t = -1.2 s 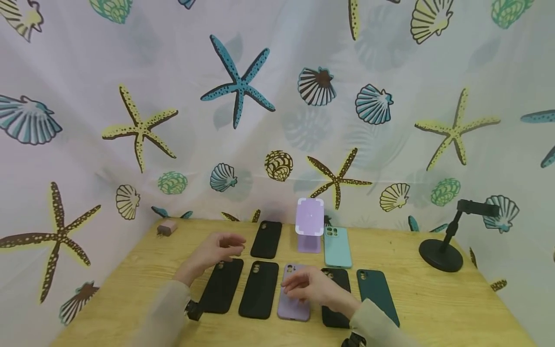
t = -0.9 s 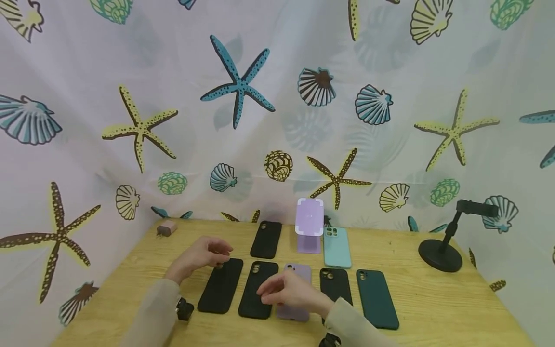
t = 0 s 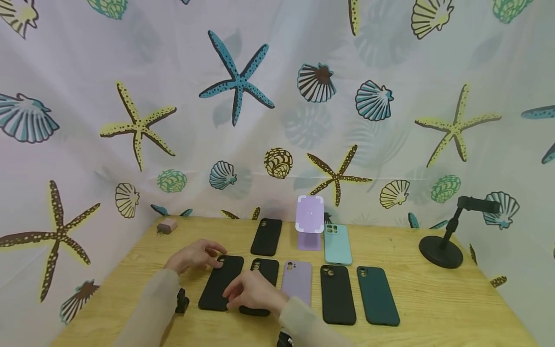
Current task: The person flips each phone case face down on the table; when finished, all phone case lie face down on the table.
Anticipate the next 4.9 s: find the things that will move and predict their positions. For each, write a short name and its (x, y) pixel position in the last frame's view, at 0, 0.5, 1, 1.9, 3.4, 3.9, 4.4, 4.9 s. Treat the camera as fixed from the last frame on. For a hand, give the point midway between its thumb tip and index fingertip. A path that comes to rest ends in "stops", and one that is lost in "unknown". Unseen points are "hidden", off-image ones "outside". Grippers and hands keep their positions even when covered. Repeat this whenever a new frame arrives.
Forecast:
black phone case: (221, 283) (221, 283) (219, 283) (218, 282) (219, 274) (222, 273) (223, 272) (222, 278)
left hand: (216, 250) (215, 251) (215, 251) (215, 250) (214, 238) (217, 236) (219, 234) (222, 239)
right hand: (217, 289) (218, 288) (216, 285) (211, 290) (213, 278) (211, 271) (215, 264) (218, 274)

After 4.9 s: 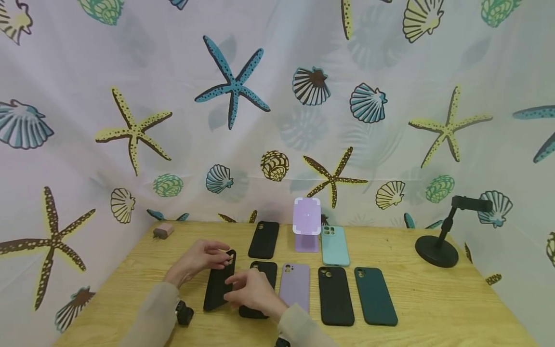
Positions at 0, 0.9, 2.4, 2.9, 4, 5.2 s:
left hand: (219, 243) (208, 251) (214, 243) (236, 248) (246, 255) (246, 245)
right hand: (215, 278) (214, 286) (238, 281) (251, 290) (250, 295) (246, 288)

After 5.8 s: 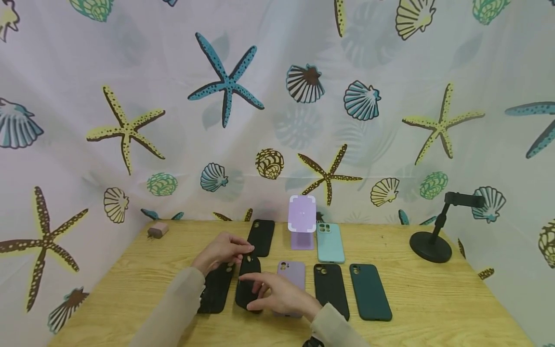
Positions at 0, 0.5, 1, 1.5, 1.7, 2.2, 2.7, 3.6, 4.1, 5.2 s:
left hand: (242, 240) (246, 239) (248, 239) (250, 243) (247, 245) (240, 249) (238, 250) (238, 248) (248, 245) (267, 255)
right hand: (233, 279) (233, 278) (238, 273) (247, 278) (247, 280) (247, 282) (245, 283) (248, 284) (263, 282) (271, 295)

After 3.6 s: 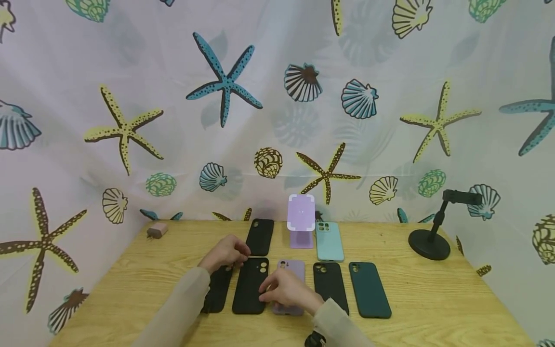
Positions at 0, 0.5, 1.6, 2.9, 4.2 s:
left hand: (237, 247) (248, 244) (266, 254) (267, 249) (273, 241)
right hand: (247, 283) (262, 281) (271, 293) (264, 295) (266, 281)

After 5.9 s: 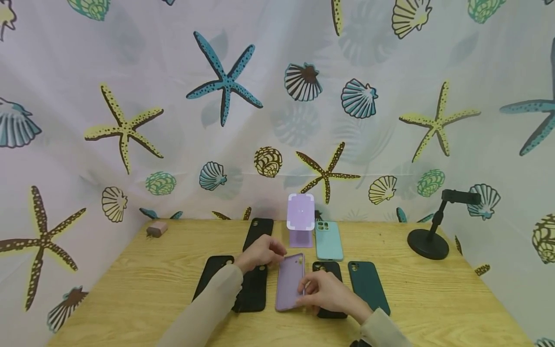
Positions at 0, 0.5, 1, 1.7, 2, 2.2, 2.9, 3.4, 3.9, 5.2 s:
left hand: (270, 248) (266, 250) (265, 249) (274, 245) (282, 248) (287, 250) (299, 255) (299, 258) (297, 255) (302, 244)
right hand: (282, 286) (280, 290) (281, 292) (297, 282) (305, 284) (309, 286) (322, 294) (321, 295) (321, 296) (312, 285)

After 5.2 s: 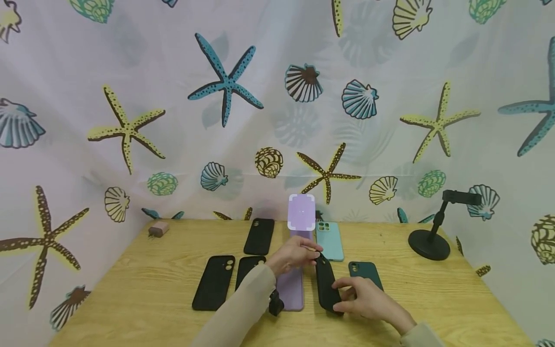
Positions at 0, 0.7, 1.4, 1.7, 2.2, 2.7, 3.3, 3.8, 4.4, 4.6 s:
left hand: (302, 244) (306, 241) (307, 240) (311, 241) (302, 249) (297, 254) (297, 251) (297, 251) (310, 246) (317, 249)
right hand: (312, 285) (307, 273) (308, 275) (312, 278) (316, 283) (315, 289) (314, 289) (315, 292) (333, 284) (342, 284)

